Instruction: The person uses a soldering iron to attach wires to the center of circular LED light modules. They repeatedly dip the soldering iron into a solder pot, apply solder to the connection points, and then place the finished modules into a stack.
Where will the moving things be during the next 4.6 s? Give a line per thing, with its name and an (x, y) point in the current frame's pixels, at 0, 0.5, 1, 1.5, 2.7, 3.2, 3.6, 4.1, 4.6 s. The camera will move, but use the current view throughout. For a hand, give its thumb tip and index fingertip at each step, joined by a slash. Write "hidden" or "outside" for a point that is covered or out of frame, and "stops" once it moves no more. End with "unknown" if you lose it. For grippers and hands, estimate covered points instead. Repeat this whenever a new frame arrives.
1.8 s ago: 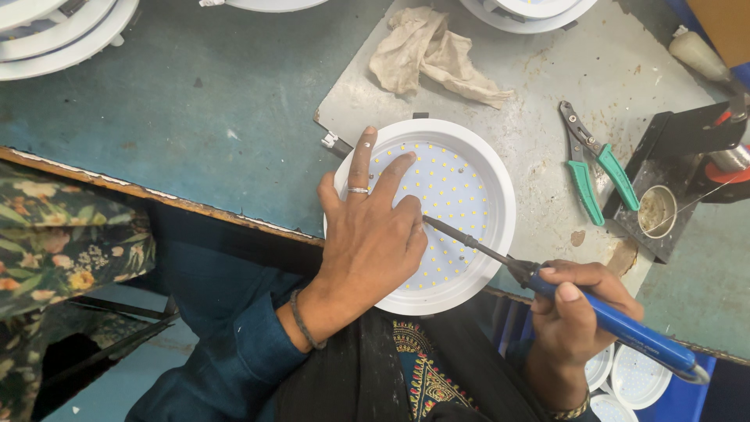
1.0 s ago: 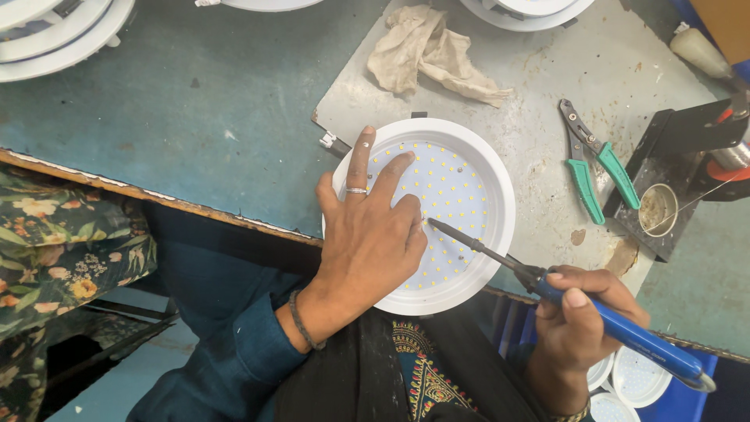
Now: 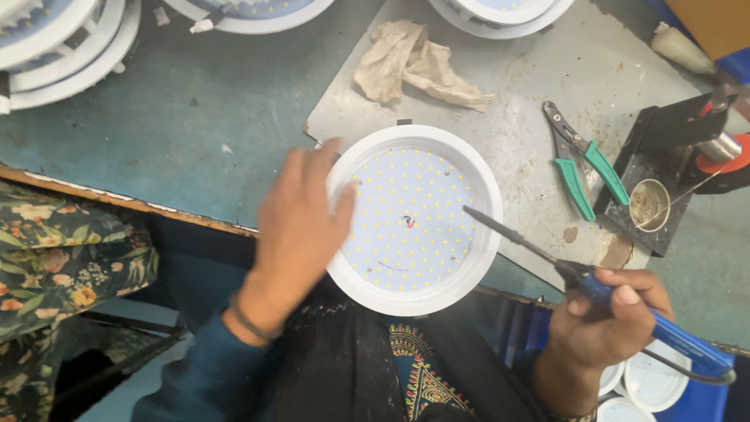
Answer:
blue soldering iron: (595, 288) (739, 317) outside outside (655, 316) (579, 256) (547, 253) (543, 246) (531, 240)
round white LED module: (411, 220) (466, 232) (428, 234) outside outside outside hidden hidden hidden
round white LED module: hidden hidden hidden outside outside (499, 233) (486, 237) (459, 260) (457, 251)
left hand: (357, 192)/(344, 149) (395, 234)/(399, 194) (330, 157)/(330, 136) outside (345, 62)/(382, 17) (436, 321)/(442, 299) (419, 246)/(424, 203) (425, 179)/(467, 154) (425, 269)/(430, 257)
right hand: (633, 300)/(606, 293) outside/(741, 323) outside outside/(738, 378) (683, 350)/(660, 319) (525, 281)/(578, 258) (493, 281)/(541, 263) (481, 282)/(533, 263) (485, 272)/(522, 252)

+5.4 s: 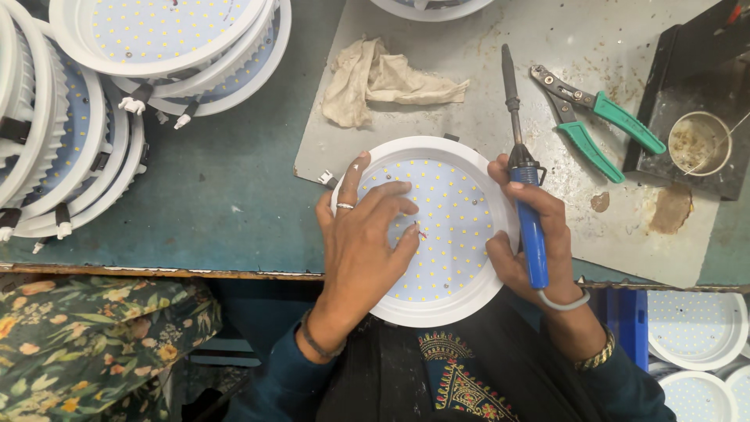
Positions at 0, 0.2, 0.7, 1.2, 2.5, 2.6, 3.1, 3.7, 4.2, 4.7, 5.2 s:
blue soldering iron: (523, 173) (521, 173) (519, 172) (518, 170) (571, 208) (581, 221) (571, 280) (581, 282) (579, 271) (566, 280) (563, 278)
round white LED module: (423, 231) (421, 230) (420, 229) (416, 229) (408, 231) (407, 232) (398, 236) (392, 238) stops
left hand: (411, 233)/(410, 224) (412, 235)/(417, 236) (424, 244)/(416, 242) (425, 244)/(417, 242) (409, 240)/(406, 238) (408, 241)/(403, 239) (402, 245)/(397, 246) stops
right hand: (496, 232)/(512, 190) (495, 231)/(510, 187) (494, 229)/(509, 185) (496, 228)/(509, 183) (552, 243)/(582, 211) (583, 269)/(605, 218) (589, 286)/(578, 275) (602, 283)/(582, 272) (613, 285)/(591, 257) (580, 281)/(568, 270) (580, 282)/(565, 268)

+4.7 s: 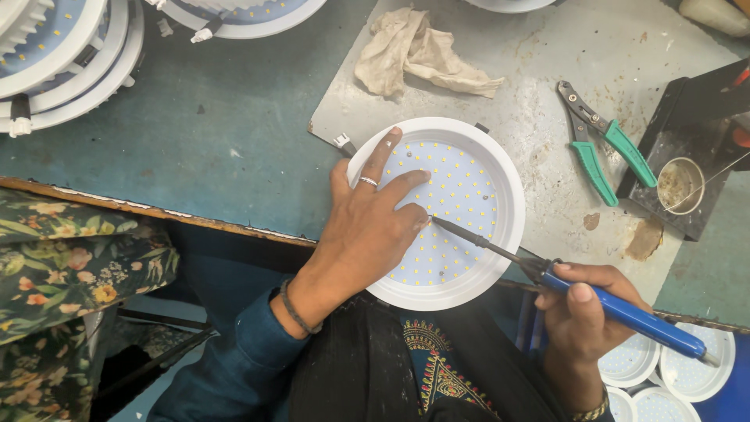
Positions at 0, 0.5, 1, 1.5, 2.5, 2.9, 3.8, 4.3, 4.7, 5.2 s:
blue soldering iron: (565, 284) (564, 282) (563, 281) (570, 281) (602, 250) (552, 192) (525, 192) (522, 194) (527, 195) (588, 239)
round white LED module: (431, 213) (430, 213) (429, 213) (426, 214) (416, 214) (428, 218) stops
left hand: (420, 224)/(418, 224) (417, 224)/(415, 223) (416, 223)/(416, 223) (415, 222)/(412, 224) (348, 238)/(339, 214) (449, 146)/(481, 126) (425, 240)/(425, 238) (423, 234)/(414, 231) (419, 239)/(418, 233) (411, 233)/(409, 231)
right hand: (582, 287)/(565, 275) (583, 287)/(565, 273) (582, 285)/(564, 272) (593, 289)/(573, 274) (638, 296)/(625, 252) (500, 237)/(534, 217) (500, 244)/(518, 202) (502, 246)/(515, 206) (502, 243)/(520, 203) (594, 283)/(628, 241)

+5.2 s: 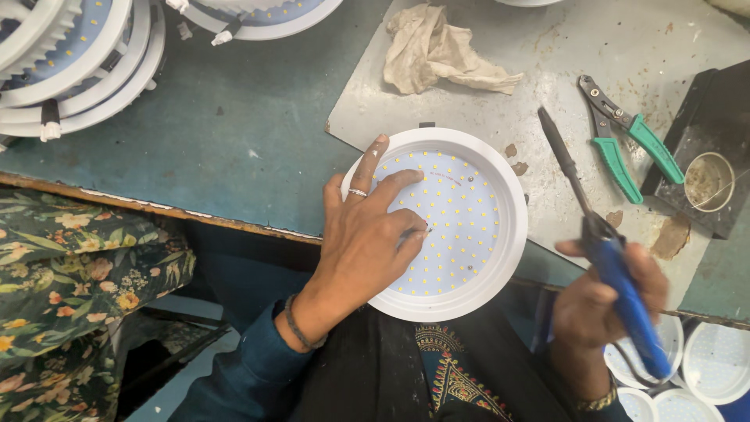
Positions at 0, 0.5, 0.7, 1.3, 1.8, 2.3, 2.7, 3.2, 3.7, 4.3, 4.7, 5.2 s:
blue soldering iron: (601, 244) (584, 295) (570, 294) (564, 297) (570, 293) (564, 293) (572, 293) (568, 294) (590, 289) outside (723, 321) (703, 290)
round white LED module: (432, 224) (428, 226) (426, 227) (424, 228) (425, 228) (425, 226) (424, 227) (422, 226) (421, 224) (496, 167) outside outside
left hand: (420, 236)/(418, 233) (413, 239)/(411, 238) (413, 240)/(411, 241) (409, 241)/(409, 241) (412, 242)/(410, 240) (412, 240)/(407, 237) (410, 239)/(406, 236) (411, 237)/(407, 236) (407, 235)/(402, 232) (398, 99)/(414, 22) outside outside
right hand: (607, 289)/(643, 246) (601, 302)/(584, 283) (582, 299)/(566, 281) (567, 296)/(555, 279) (582, 293)/(566, 276) (572, 292)/(558, 276) (584, 295)/(569, 276) (582, 297)/(567, 278) (611, 294)/(591, 275) outside outside/(742, 307) outside/(720, 302)

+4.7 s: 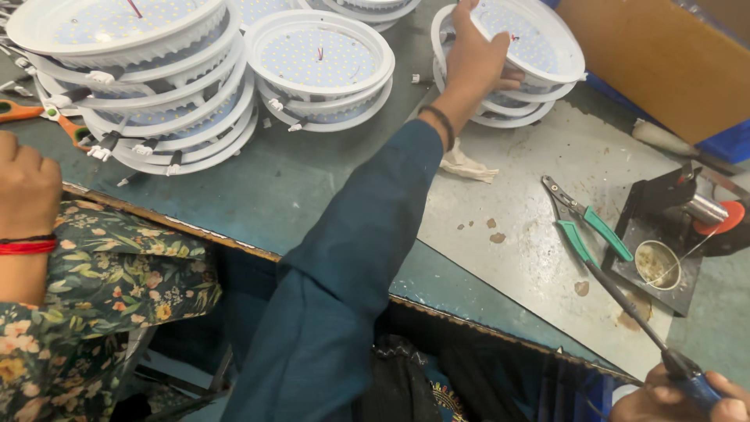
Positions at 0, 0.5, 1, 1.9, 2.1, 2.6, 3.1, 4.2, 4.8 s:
blue soldering iron: (677, 366) (646, 328) (625, 346) (609, 303) (600, 301) (596, 315) (598, 316) (594, 314) (601, 318)
round white LED module: (518, 38) (596, 51) stops
stack of round white LED modules: (321, 63) (321, 63) (316, 56) (499, 293) (502, 304) (524, 292) (557, 286) (550, 280) (545, 280)
left hand: (509, 37)/outside (331, 104)/(329, 100) (337, 111)/(330, 93) (397, 301)/(406, 292) (395, 309)/(401, 299) (391, 255)/(393, 241) (502, 309)/(516, 291) (486, 296)/(497, 285) (494, 302)/(500, 294)
right hand: (703, 367)/(690, 353) (694, 355)/(663, 340) (663, 362)/(636, 358) (546, 335)/(613, 312) (538, 342)/(606, 305) (540, 338)/(599, 320) (535, 337)/(601, 323) (530, 338)/(598, 325) (536, 343)/(601, 333)

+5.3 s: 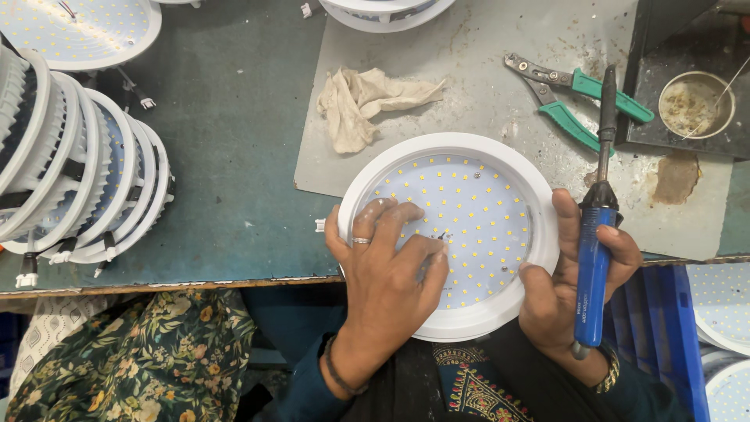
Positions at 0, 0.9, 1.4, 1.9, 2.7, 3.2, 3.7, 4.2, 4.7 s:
blue soldering iron: (600, 213) outside outside outside outside outside outside (716, 229) (678, 233)
stack of round white LED modules: (448, 237) (448, 230) (455, 225) (456, 224) (456, 224) (462, 229) stops
left hand: (441, 257)/(433, 254) (446, 250)/(442, 247) (454, 247)/(449, 243) (457, 252)/(449, 244) (461, 242)/(451, 232) (460, 247)/(452, 238) (461, 240)/(451, 237) stops
right hand: (531, 271)/(595, 236) outside outside outside outside outside outside outside/(741, 224) (737, 227)/(699, 225)

